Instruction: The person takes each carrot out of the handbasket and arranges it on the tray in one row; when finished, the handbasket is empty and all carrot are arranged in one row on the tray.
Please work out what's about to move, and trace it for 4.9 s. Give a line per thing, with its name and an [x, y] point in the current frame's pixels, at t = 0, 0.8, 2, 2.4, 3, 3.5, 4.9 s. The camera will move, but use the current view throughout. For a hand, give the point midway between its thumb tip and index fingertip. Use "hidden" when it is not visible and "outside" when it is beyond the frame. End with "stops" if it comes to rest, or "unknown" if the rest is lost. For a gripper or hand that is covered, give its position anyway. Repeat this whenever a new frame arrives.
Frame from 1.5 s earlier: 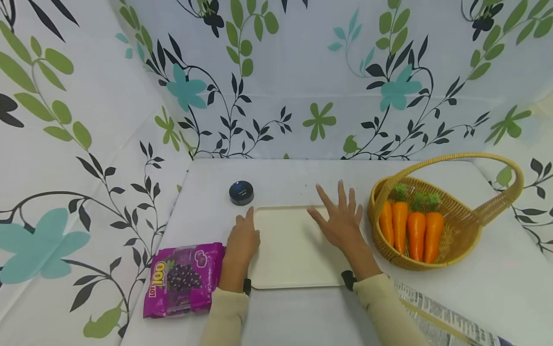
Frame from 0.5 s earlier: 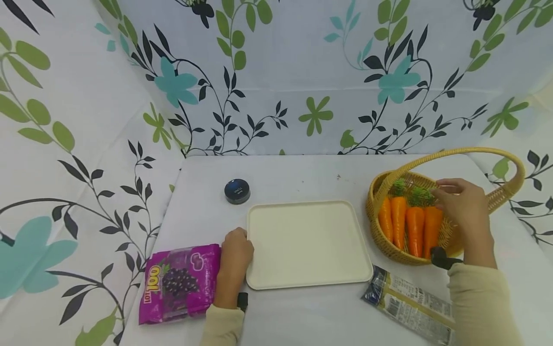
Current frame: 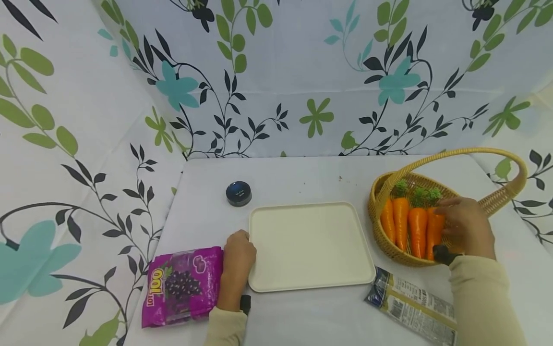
orange carrot with green top: [435, 230] hidden [335, 264] [271, 243] [258, 244] stops

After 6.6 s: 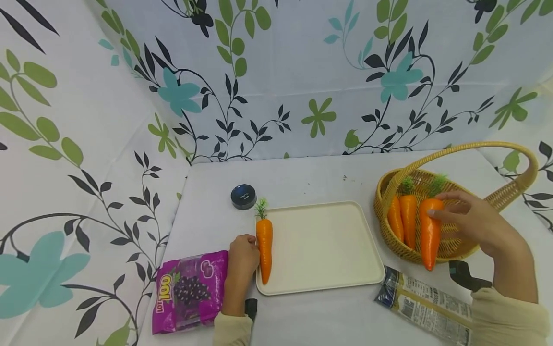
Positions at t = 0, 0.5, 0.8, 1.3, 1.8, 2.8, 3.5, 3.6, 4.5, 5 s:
orange carrot with green top: [430, 230] [406, 266] [382, 284] [312, 258] [285, 243] stops
right hand: [426, 205] [397, 238] [367, 252] [302, 236] [277, 224] [304, 227] [367, 233] [374, 232] [398, 191] [395, 183]

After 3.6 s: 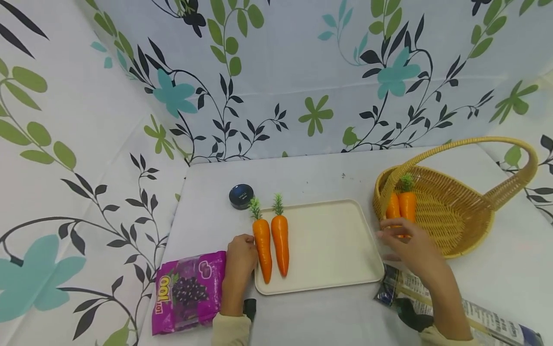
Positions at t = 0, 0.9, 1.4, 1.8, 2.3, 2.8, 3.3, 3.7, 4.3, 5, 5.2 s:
orange carrot with green top: [408, 209] [408, 209] [408, 209] [408, 209] [411, 218] [410, 218] [411, 218] [423, 210] [417, 241] [394, 274] [371, 269]
right hand: [372, 230] [396, 188] [393, 180] [401, 190] [403, 199] [402, 199] [403, 198] [413, 186] [407, 212] [379, 241] [357, 239]

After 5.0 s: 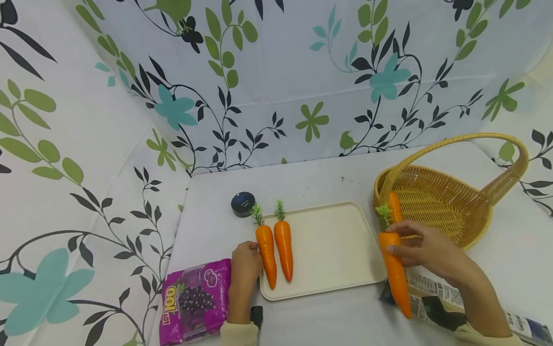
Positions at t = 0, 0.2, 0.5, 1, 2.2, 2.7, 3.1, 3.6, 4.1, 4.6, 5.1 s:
orange carrot with green top: [395, 270] [372, 266] [335, 253] [306, 238] [301, 244] stops
orange carrot with green top: [395, 208] [395, 208] [395, 208] [395, 208] [395, 208] [395, 208] [395, 208] [396, 218] [407, 210] [419, 226] [378, 271]
right hand: [380, 240] [358, 239] [321, 230] [294, 218] [344, 231] [398, 200] [388, 181] [385, 198] [397, 190] [407, 202] [361, 241]

